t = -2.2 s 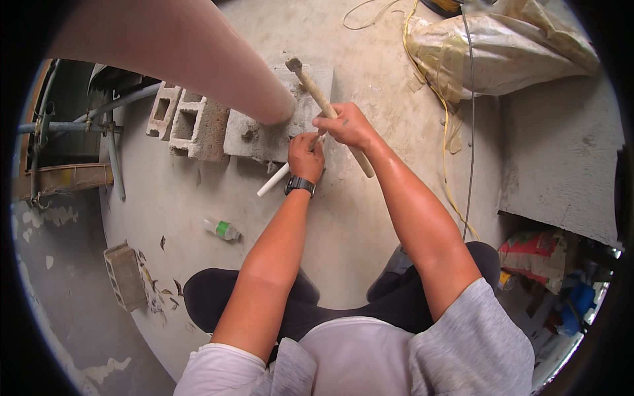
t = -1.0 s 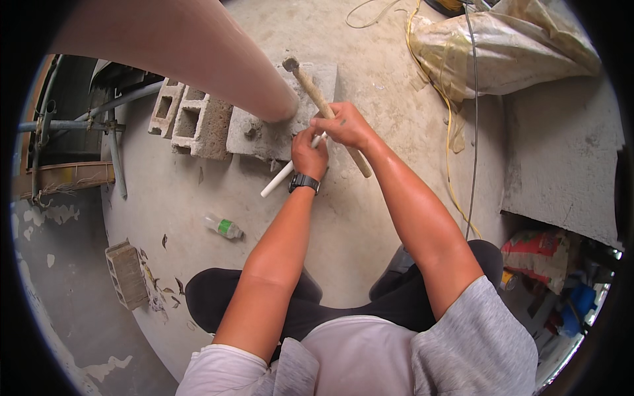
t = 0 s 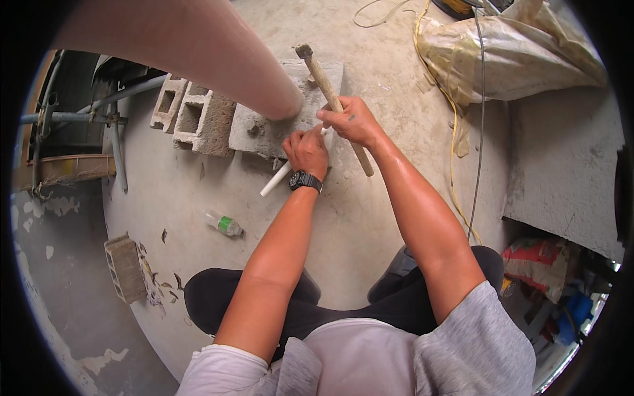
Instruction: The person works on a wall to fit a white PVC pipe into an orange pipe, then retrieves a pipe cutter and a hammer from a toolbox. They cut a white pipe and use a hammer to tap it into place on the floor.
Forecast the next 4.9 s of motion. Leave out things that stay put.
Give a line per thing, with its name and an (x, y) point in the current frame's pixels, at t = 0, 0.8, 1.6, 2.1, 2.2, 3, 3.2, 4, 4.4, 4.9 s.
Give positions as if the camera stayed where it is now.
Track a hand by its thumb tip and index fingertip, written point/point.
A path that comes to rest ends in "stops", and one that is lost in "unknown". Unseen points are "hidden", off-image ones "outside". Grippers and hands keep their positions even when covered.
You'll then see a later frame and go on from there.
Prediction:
hammer with wooden handle: (332, 99) (320, 107) (319, 108) (319, 108) (318, 108) (324, 102) (326, 103) (321, 108) stops
left hand: (320, 139)/(320, 126) (309, 145)/(310, 138) (311, 144)/(308, 133) (316, 137)/(312, 127) (315, 135)/(311, 127) (313, 142)/(307, 131) (310, 146)/(303, 138) stops
right hand: (320, 114)/(325, 119) (307, 121)/(311, 124) (305, 122)/(310, 125) (305, 122)/(310, 125) (305, 122)/(310, 124) (309, 116)/(314, 119) (310, 116)/(316, 120) (306, 123)/(312, 127) stops

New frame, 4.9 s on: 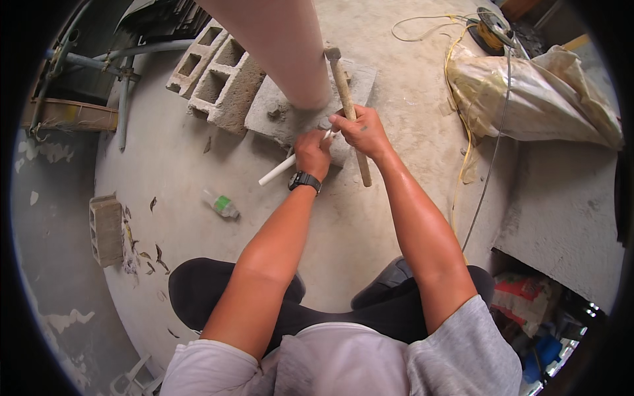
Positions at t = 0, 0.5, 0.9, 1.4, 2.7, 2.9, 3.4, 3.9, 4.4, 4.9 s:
hammer with wooden handle: (348, 107) (349, 108) (348, 108) (355, 106) (372, 132) (367, 142) (368, 140) (369, 139) (370, 143) (369, 145)
right hand: (331, 117)/(335, 121) (332, 119)/(336, 122) (329, 120)/(334, 123) (338, 113)/(344, 121) (381, 151)/(401, 155) (378, 158)/(398, 158) (377, 158)/(398, 160) (378, 159)/(399, 162) (379, 161)/(399, 166) (378, 163)/(398, 168)

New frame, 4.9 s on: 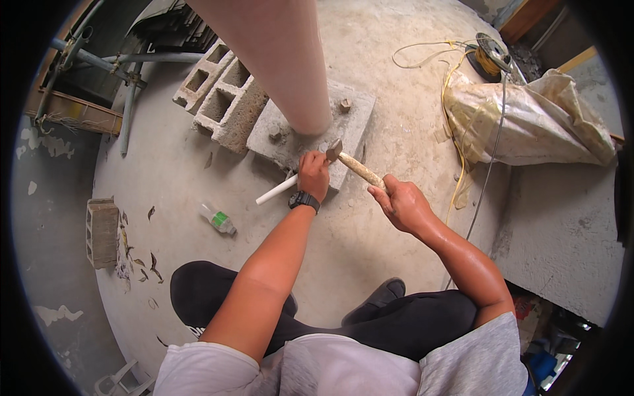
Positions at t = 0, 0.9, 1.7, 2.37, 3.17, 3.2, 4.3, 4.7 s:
hammer with wooden handle: (364, 172) (378, 164) (375, 157) (364, 171) (388, 171) (379, 173) (358, 164) (368, 158)
right hand: (372, 189)/(391, 195) (373, 182)/(391, 185) (376, 180)/(395, 184) (370, 188)/(389, 190) (377, 187)/(393, 190) (374, 190)/(391, 193) (363, 184)/(382, 186) (372, 177)/(391, 182)

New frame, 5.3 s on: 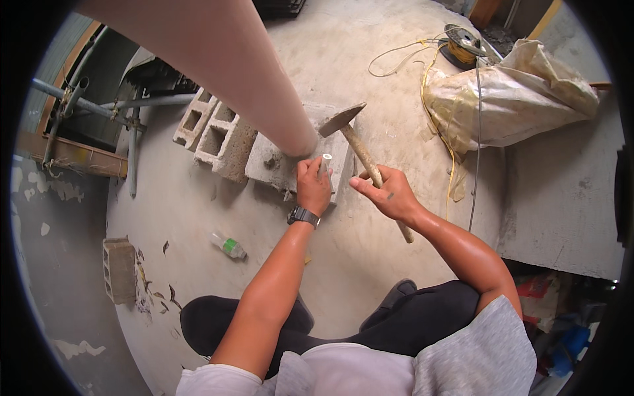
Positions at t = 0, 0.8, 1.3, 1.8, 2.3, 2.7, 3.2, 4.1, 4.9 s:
hammer with wooden handle: (369, 164) (378, 178) (382, 176) (385, 162) (374, 155) (371, 166) (357, 161) (367, 134) (350, 156)
short white PVC pipe: (323, 169) (333, 156) (338, 155) (339, 170) (311, 188) (309, 181) stops
metal nail: (326, 168) (348, 178) (352, 178) (360, 148) (322, 164) (321, 159) (321, 154) stops
left hand: (327, 173)/(321, 159) (351, 136)/(341, 155) (357, 137)/(350, 141) (335, 197)/(328, 193) (307, 204)/(302, 215) (302, 198)/(295, 209) stops
right hand: (353, 183)/(364, 186) (359, 203)/(362, 206) (361, 203)/(365, 205) (371, 144)/(367, 161) (365, 163)/(372, 165) (380, 186)/(398, 196) (366, 180)/(386, 184) (363, 165)/(380, 166) (363, 177)/(383, 181)

